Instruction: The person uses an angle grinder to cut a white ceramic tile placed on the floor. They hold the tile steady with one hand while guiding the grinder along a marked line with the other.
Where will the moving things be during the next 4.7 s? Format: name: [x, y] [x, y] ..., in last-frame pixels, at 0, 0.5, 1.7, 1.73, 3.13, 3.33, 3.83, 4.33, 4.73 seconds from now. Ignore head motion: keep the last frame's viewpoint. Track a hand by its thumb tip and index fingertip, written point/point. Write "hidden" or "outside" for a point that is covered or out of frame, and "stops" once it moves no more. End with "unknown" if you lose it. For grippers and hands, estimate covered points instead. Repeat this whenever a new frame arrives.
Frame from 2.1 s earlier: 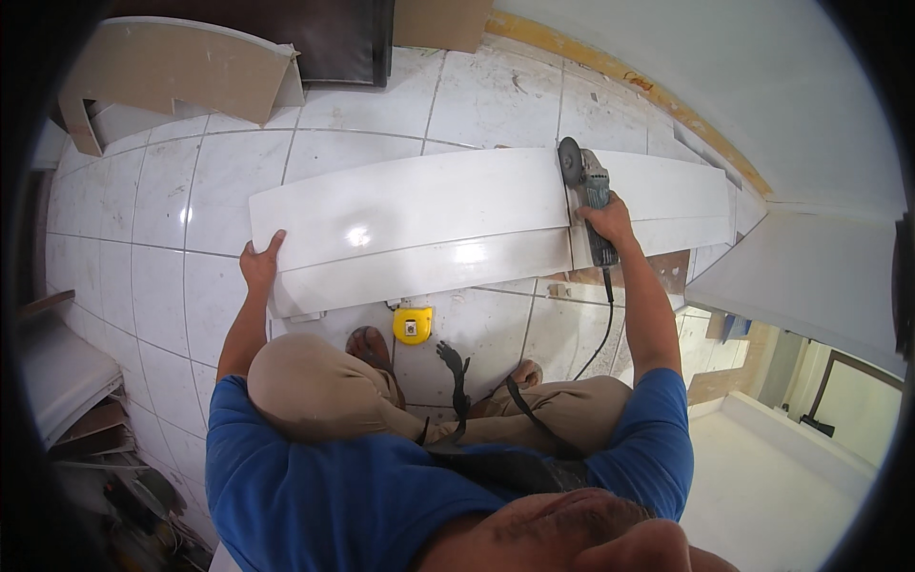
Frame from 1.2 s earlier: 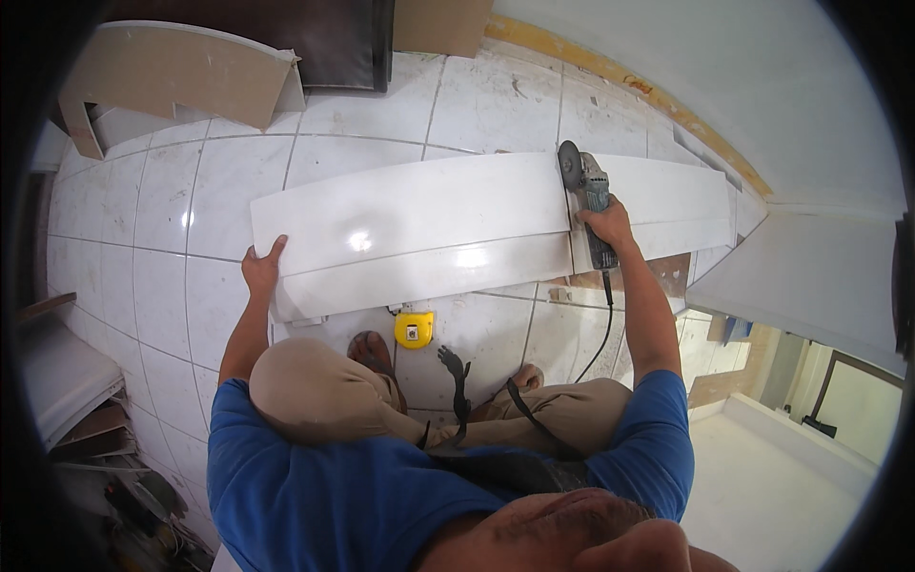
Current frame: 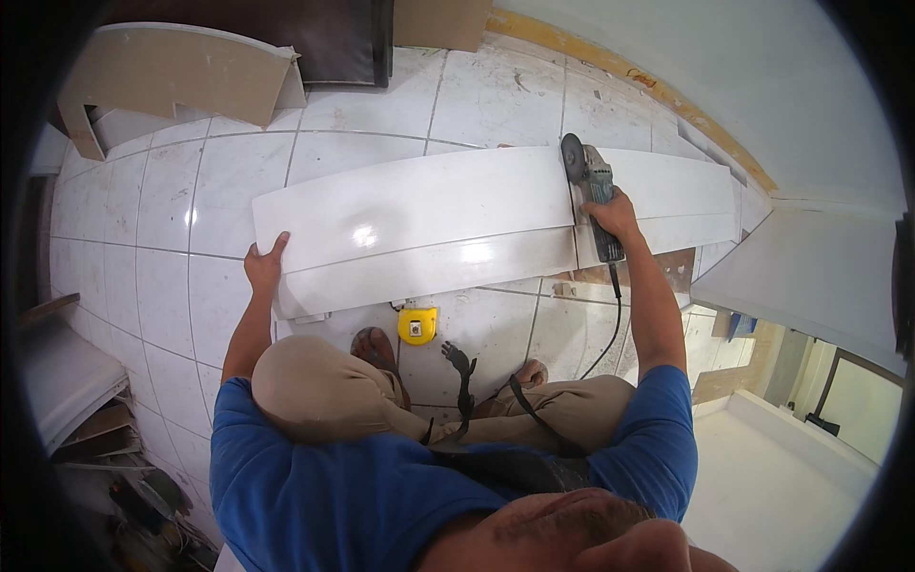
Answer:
grey corded angle grinder: [598, 189] [598, 185] [599, 196] [600, 196] [606, 236] [608, 246] [608, 253] [608, 261] [608, 274]
right hand: [585, 206]/[603, 194] [585, 203]/[603, 190] [587, 213]/[604, 202] [587, 213]/[604, 201] [594, 251]/[611, 236] [595, 261]/[614, 246] [595, 268]/[616, 251] [593, 275]/[617, 260] [597, 289]/[614, 270]

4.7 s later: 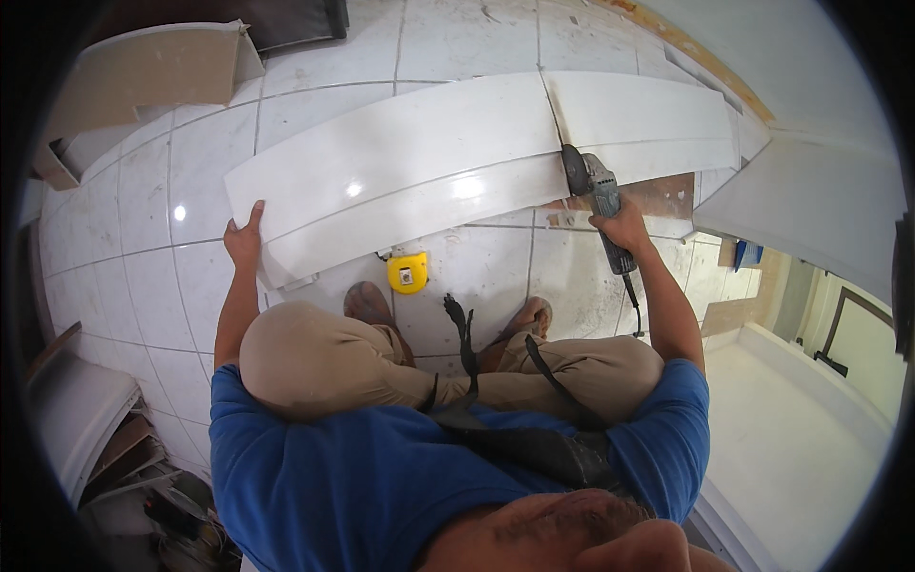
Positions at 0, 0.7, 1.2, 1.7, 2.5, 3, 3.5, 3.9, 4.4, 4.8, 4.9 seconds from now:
grey corded angle grinder: [605, 202] [623, 189] [610, 175] [606, 172] [603, 182] [600, 175] [595, 163] [594, 154] [590, 138] [587, 127] [587, 125]
right hand: [594, 218]/[610, 198] [611, 207]/[617, 198] [598, 194]/[616, 178] [594, 190]/[612, 173] [592, 201]/[613, 183] [588, 193]/[607, 175] [585, 180]/[604, 164] [583, 171]/[602, 155] [579, 153]/[597, 141] [577, 141]/[595, 131] [577, 141]/[595, 130]

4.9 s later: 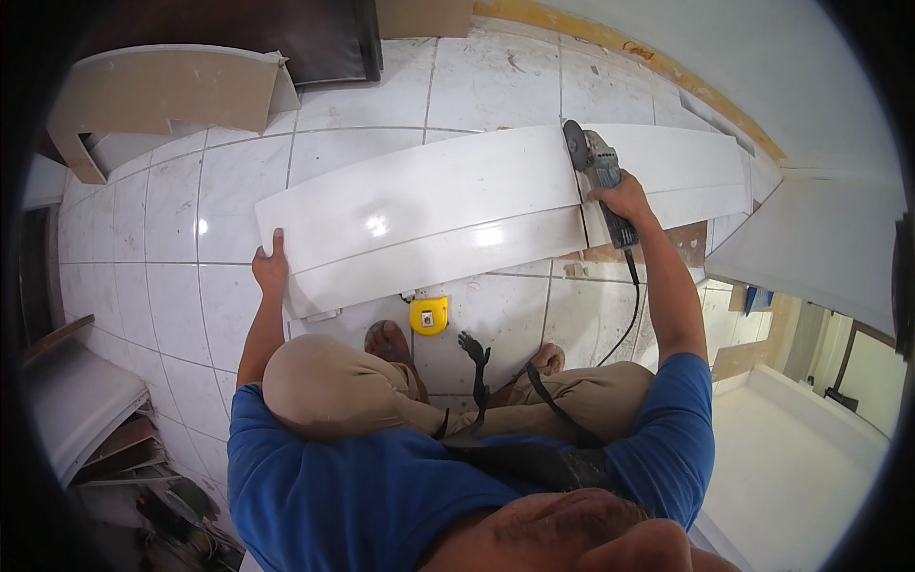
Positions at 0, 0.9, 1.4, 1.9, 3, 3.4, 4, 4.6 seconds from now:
grey corded angle grinder: [603, 177] [601, 166] [605, 176] [599, 162] [637, 204] [660, 225] [667, 237] [644, 224]
left hand: [282, 229]/[266, 249] [283, 229]/[263, 249] [283, 229]/[264, 249] [282, 230]/[267, 249] [270, 227]/[256, 248] [252, 213]/[232, 237] [263, 220]/[271, 246] [270, 220]/[251, 232]
right hand: [594, 193]/[611, 182] [591, 182]/[608, 170] [594, 194]/[611, 181] [589, 178]/[606, 166] [624, 218]/[633, 209] [645, 236]/[652, 232] [654, 247]/[658, 245] [632, 237]/[641, 229]

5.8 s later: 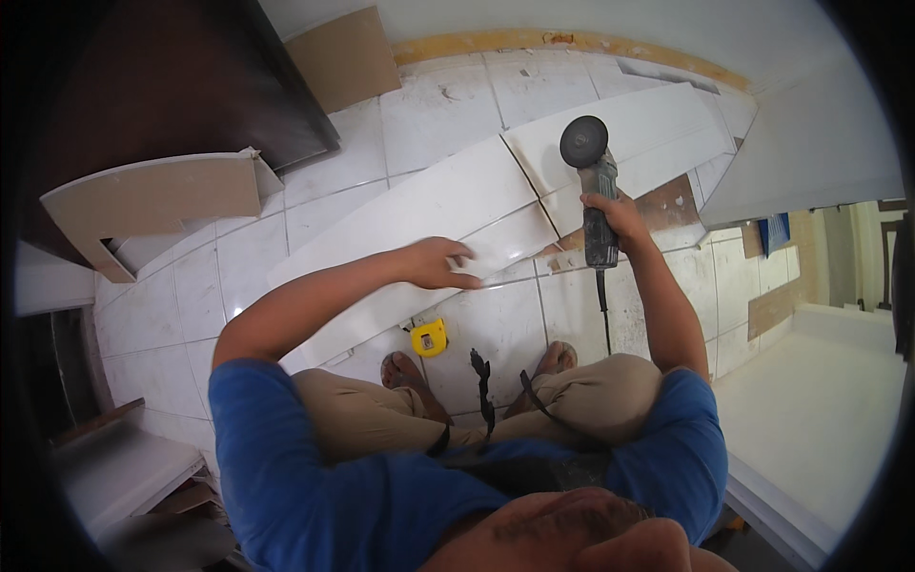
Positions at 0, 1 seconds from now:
grey corded angle grinder: [596, 187] [655, 253]
long glossy white tile panel: [409, 233] [440, 236]
left hand: [475, 282]/[466, 254] [391, 209]/[367, 188]
right hand: [583, 197]/[587, 197] [656, 249]/[643, 256]

